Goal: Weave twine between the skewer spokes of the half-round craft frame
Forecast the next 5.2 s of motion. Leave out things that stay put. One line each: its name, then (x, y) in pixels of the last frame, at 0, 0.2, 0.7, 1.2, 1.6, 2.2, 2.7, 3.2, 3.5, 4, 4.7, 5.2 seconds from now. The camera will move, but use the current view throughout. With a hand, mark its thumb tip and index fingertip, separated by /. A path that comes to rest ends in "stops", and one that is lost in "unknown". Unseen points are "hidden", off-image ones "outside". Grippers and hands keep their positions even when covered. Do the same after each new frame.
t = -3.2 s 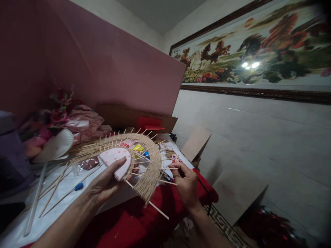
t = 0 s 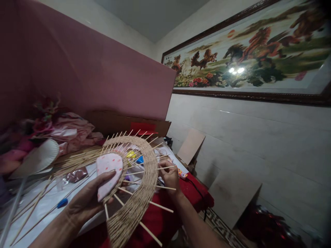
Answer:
half-round skewer frame with woven twine and pink center: (126, 174) (123, 173) (117, 167) (117, 169) (120, 168) (124, 170) (125, 169) (124, 168) (120, 166) stops
left hand: (116, 176)/(121, 170) (116, 173)/(120, 170) (113, 168)/(114, 164) (114, 170)/(115, 164) (115, 171)/(117, 163) (117, 171)/(119, 163) (116, 172)/(119, 164) (116, 171)/(118, 164) (113, 170)/(116, 163) (112, 168)/(114, 161) (114, 170)/(117, 163) (112, 169)/(114, 162)
right hand: (156, 165)/(156, 169) (153, 175)/(150, 178) (139, 209)/(137, 212) (141, 200)/(138, 206) (145, 201)/(149, 197) (147, 200)/(146, 207) (149, 201)/(148, 210) (149, 202)/(149, 213) (154, 193)/(152, 186) (153, 195)/(153, 187) (148, 210)/(153, 207) (141, 214)/(151, 192)

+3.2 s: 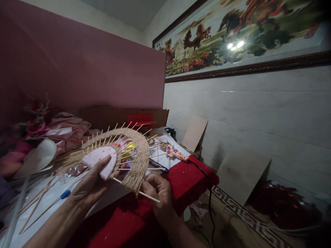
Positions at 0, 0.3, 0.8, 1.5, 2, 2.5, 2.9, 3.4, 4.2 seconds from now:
half-round skewer frame with woven twine and pink center: (117, 155) (115, 155) (112, 154) (114, 153) (112, 153) (109, 154) (109, 148) (105, 148) (108, 149)
left hand: (112, 160)/(113, 153) (108, 159)/(111, 152) (107, 158)/(109, 151) (109, 159)/(112, 152) (106, 158)/(109, 152) (105, 157)/(107, 152) (111, 160)/(116, 153) (104, 158)/(112, 149) (104, 160)/(112, 155)
right hand: (144, 183)/(146, 193) (151, 174)/(149, 170) (149, 177)/(150, 170) (144, 190)/(150, 187) (137, 195)/(148, 175) (147, 190)/(144, 203) (133, 204)/(133, 212) (140, 216)/(140, 191) (162, 172)/(157, 170)

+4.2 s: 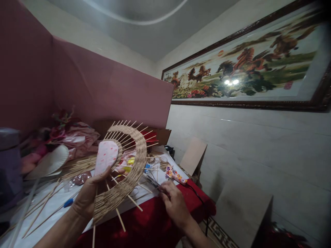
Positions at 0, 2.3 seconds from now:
half-round skewer frame with woven twine and pink center: (120, 162) (117, 169)
left hand: (115, 171)/(122, 168) (109, 174)/(111, 171)
right hand: (163, 192)/(158, 189) (154, 147)/(155, 148)

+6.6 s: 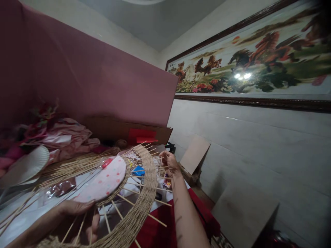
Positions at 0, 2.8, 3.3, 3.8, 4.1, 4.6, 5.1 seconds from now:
half-round skewer frame with woven twine and pink center: hidden hidden hidden (108, 140) (106, 146) (109, 148) (123, 148)

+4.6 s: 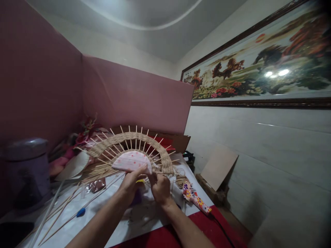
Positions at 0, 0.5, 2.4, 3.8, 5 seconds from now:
half-round skewer frame with woven twine and pink center: (132, 153) (144, 153) (153, 161) (155, 160) (165, 157)
left hand: (147, 165)/(148, 168) (155, 168)/(155, 166) unknown
right hand: (148, 174)/(148, 180) (156, 168)/(148, 165) (163, 166)/(162, 164) (167, 164)/(165, 169) (167, 163)/(169, 162)

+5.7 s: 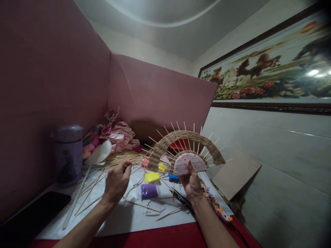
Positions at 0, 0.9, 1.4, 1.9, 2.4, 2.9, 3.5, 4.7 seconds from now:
left hand: (131, 165)/(133, 167) (127, 167)/(130, 167) (141, 177)/(141, 176) (131, 175)/(139, 167) (129, 174)/(139, 167) (128, 174)/(139, 167) (138, 177)/(146, 173) (147, 179)/(151, 174)

